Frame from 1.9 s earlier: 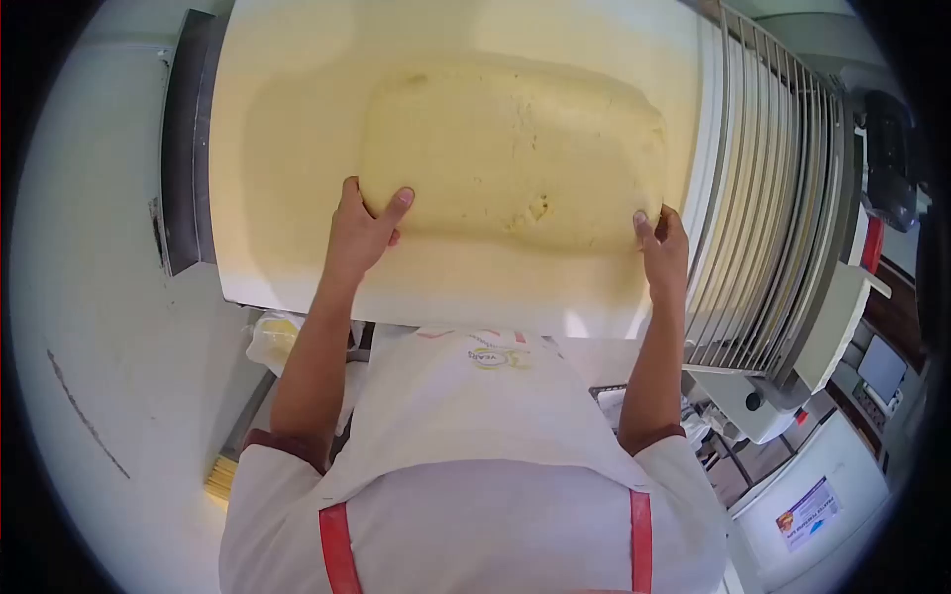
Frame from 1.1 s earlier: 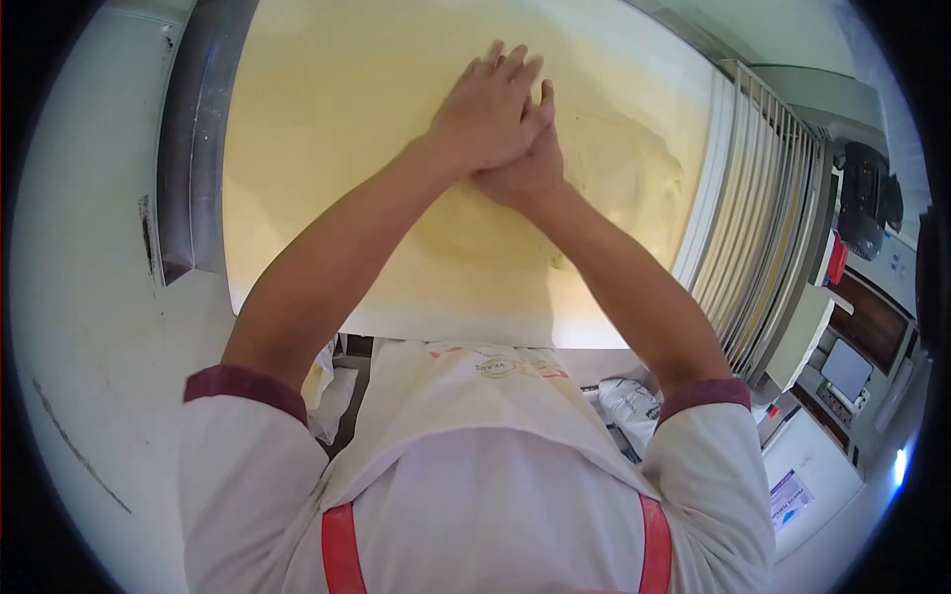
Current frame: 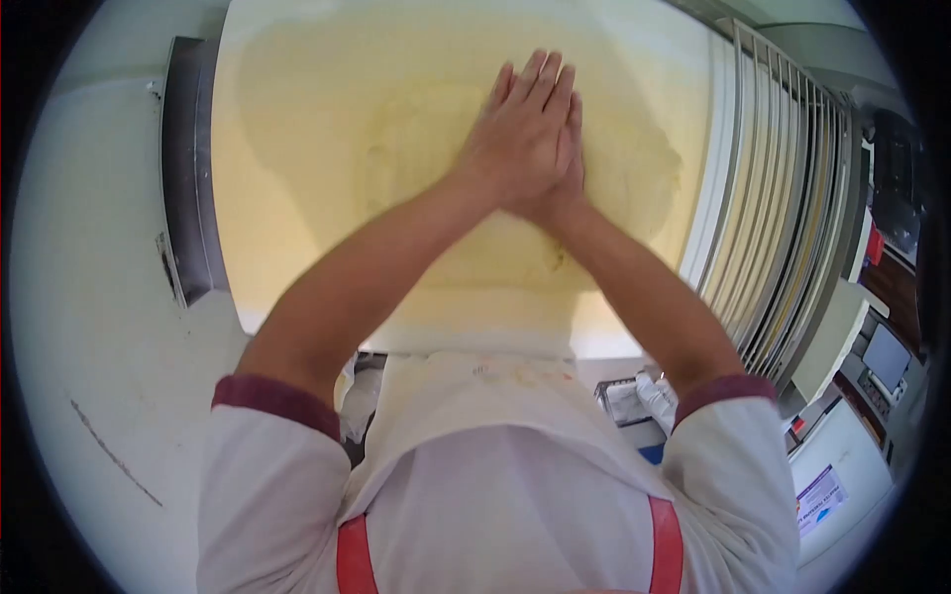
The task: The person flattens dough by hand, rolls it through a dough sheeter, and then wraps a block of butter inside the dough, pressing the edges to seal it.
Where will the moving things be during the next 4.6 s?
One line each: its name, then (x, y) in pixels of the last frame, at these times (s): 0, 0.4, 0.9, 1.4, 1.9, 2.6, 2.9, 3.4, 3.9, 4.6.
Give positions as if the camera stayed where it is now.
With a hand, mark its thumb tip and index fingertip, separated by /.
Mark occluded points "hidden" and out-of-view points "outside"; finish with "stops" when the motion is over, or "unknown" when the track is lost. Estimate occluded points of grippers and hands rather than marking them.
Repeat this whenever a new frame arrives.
pale yellow dough slab: (520, 187) (537, 198) (549, 192) (554, 204) (553, 204) (556, 208) (559, 208) (571, 204) (614, 219) (550, 200)
left hand: (559, 129)/(560, 72) (552, 196)/(558, 134) (660, 165)/(665, 108) (644, 224)/(650, 163) (587, 212)/(575, 150) (543, 228)/(536, 167) (611, 274)/(622, 224) (644, 295)/(667, 254) (694, 197)/(697, 191) (451, 192)/(434, 135)
right hand: (481, 161)/(496, 92) (479, 218)/(509, 144) (583, 165)/(612, 103) (561, 235)/(595, 172) (625, 156)/(674, 109) (661, 233)/(673, 196) (636, 298)/(648, 288) (652, 285)/(663, 274) (671, 263)/(678, 255) (686, 221)/(688, 221)

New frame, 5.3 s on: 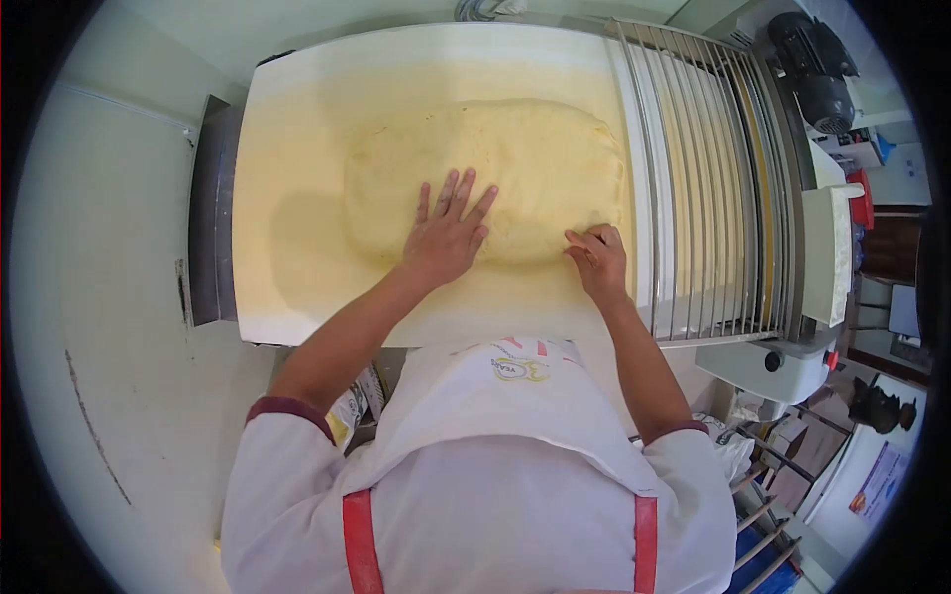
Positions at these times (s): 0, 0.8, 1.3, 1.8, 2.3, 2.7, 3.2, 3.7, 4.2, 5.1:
pale yellow dough slab: (487, 178) (479, 172) (619, 209) (854, 297) stops
gray sheeter thickness lever: hidden hidden hidden (756, 389) (757, 390) (764, 399) (762, 401) (769, 409) (769, 406) (765, 401)
left hand: (483, 228)/(491, 187) (504, 251)/(514, 266) (604, 194)/(587, 161) (672, 395)/(670, 385) (769, 400)/(760, 400) (772, 407)/(765, 399) (767, 407)/(760, 399) (770, 411)/(764, 400) (771, 411)/(761, 400) (767, 399)/(756, 398)
right hand: (571, 254)/(572, 236) (717, 337)/(728, 324) (834, 331)/(830, 325) (821, 312)/(812, 307) (827, 326)/(819, 324) (827, 330)/(820, 326) (821, 392)/(830, 391) (820, 391)/(821, 389) (799, 406)/(791, 395) (772, 414)/(767, 378)

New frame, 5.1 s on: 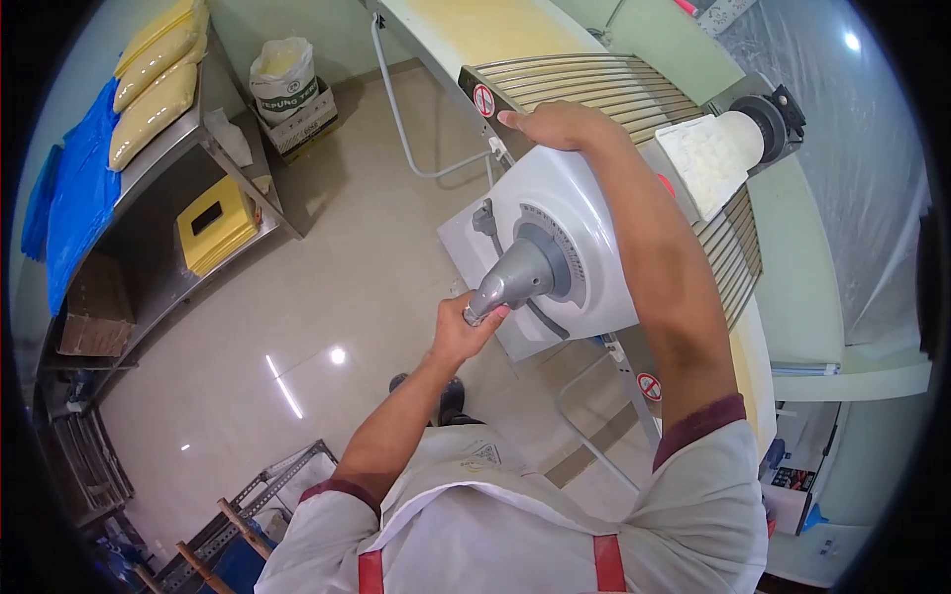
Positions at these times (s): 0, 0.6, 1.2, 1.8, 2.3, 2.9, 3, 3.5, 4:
pale yellow dough slab: (743, 371) (743, 371) (743, 371) (743, 371) (743, 371) (520, 58) (517, 59) (469, 12) outside
left hand: (506, 309)/(493, 310) (503, 313)/(485, 295) (297, 274)/(293, 270) (334, 100)/(333, 103) (440, 11)/(447, 1) outside outside outside outside
right hand: (502, 117)/(530, 138) (496, 118)/(541, 142) (598, 52)/(602, 39) (754, 171)/(783, 168) (634, 141)/(678, 157) (636, 155)/(672, 181) (639, 158)/(675, 184) (690, 176)/(714, 207) outside

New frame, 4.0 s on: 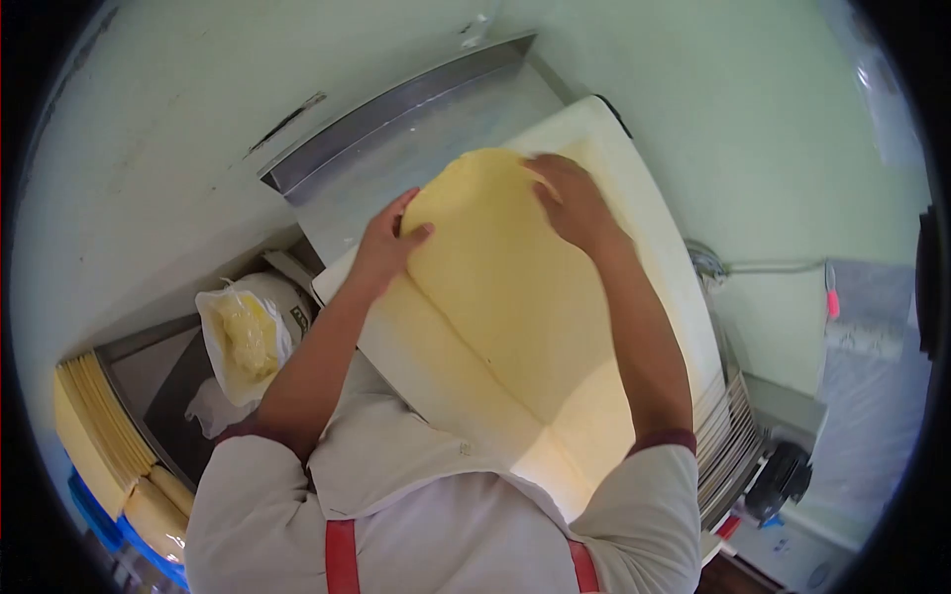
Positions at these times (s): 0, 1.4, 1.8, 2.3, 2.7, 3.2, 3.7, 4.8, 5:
pale yellow dough slab: (520, 319) (613, 425) (620, 429) (611, 405) (590, 382) (591, 365) (577, 338) (571, 318) (565, 316)
left hand: (432, 225)/(421, 194) (675, 416)/(685, 397) (669, 407)/(666, 395) (664, 382)/(656, 376) (656, 351)/(650, 348) (649, 331)/(644, 327) (628, 302)/(623, 298) (595, 240)/(593, 238) (597, 240)/(595, 240)
right hand: (537, 186)/(529, 163) (608, 487)/(616, 507) (611, 479)/(619, 482) (590, 461)/(597, 468) (546, 432)/(555, 442) (548, 415)/(559, 431) (507, 364)/(528, 372) (462, 308)/(482, 324) (442, 299)/(464, 308)

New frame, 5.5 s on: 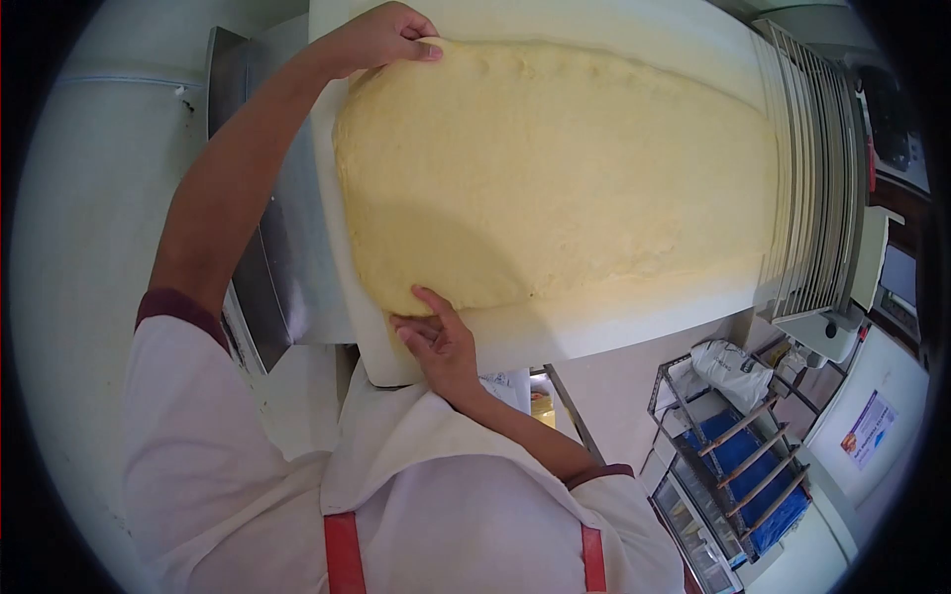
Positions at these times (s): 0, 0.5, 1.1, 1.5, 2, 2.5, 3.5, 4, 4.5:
pale yellow dough slab: (544, 172) (560, 190) (506, 191) (458, 173) (447, 154) (507, 159) (736, 192) (768, 189) (777, 191)
left hand: (438, 55)/(436, 57) (304, 193)/(290, 175) (344, 242)/(320, 213) (340, 169)/(323, 139) (363, 217)/(324, 167) (427, 147)/(386, 88) (667, 91)/(664, 60) (774, 136)/(771, 125) (783, 160)/(782, 150)
right hand: (397, 333)/(406, 296) (539, 306)/(541, 289) (504, 309)/(503, 293) (362, 106)/(350, 65) (359, 90)/(360, 72) (429, 69)/(424, 55) (757, 138)/(781, 132) (774, 158)/(783, 160) (775, 194)/(788, 195)

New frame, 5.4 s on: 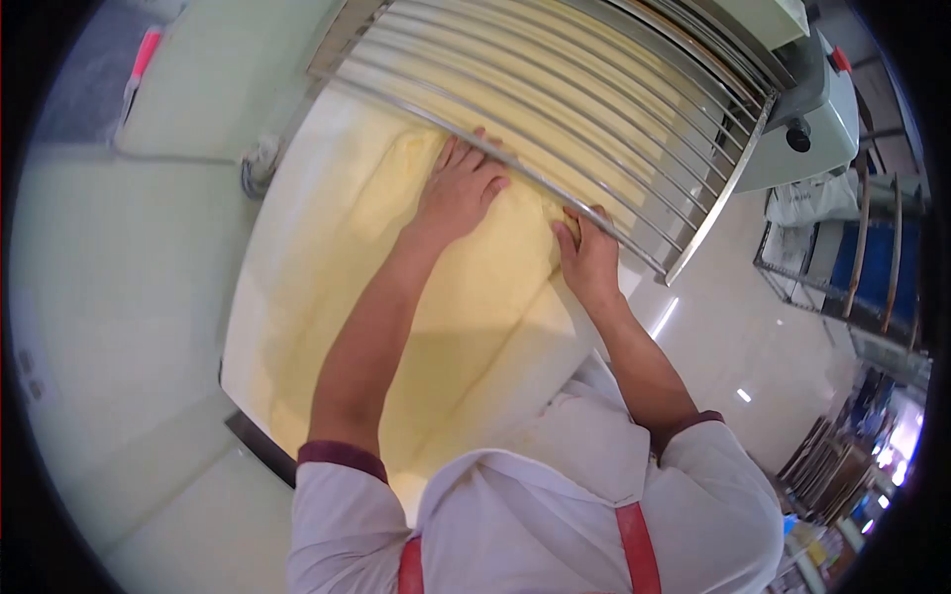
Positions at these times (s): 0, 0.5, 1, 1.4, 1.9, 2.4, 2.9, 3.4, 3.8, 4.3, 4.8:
pale yellow dough slab: (443, 297) (386, 356) (355, 506) (361, 453) (353, 506) outside outside stops
yellow butter sheet in plastic: hidden hidden outside outside outside outside outside outside outside outside (404, 557)
left hand: (504, 179)/(503, 160) (374, 490)/(373, 483) (415, 442)/(431, 416) (414, 440)/(415, 428) (433, 467)/(435, 455) (411, 482)/(403, 471) (489, 566)/(484, 564) outside outside outside outside
right hand: (556, 229)/(571, 212) (546, 271)/(569, 233) (422, 429)/(415, 401) (453, 430)/(439, 412) (389, 433)/(351, 431) (401, 455)/(370, 463) (400, 502)/(374, 506) outside outside outside (384, 533)/(349, 504)

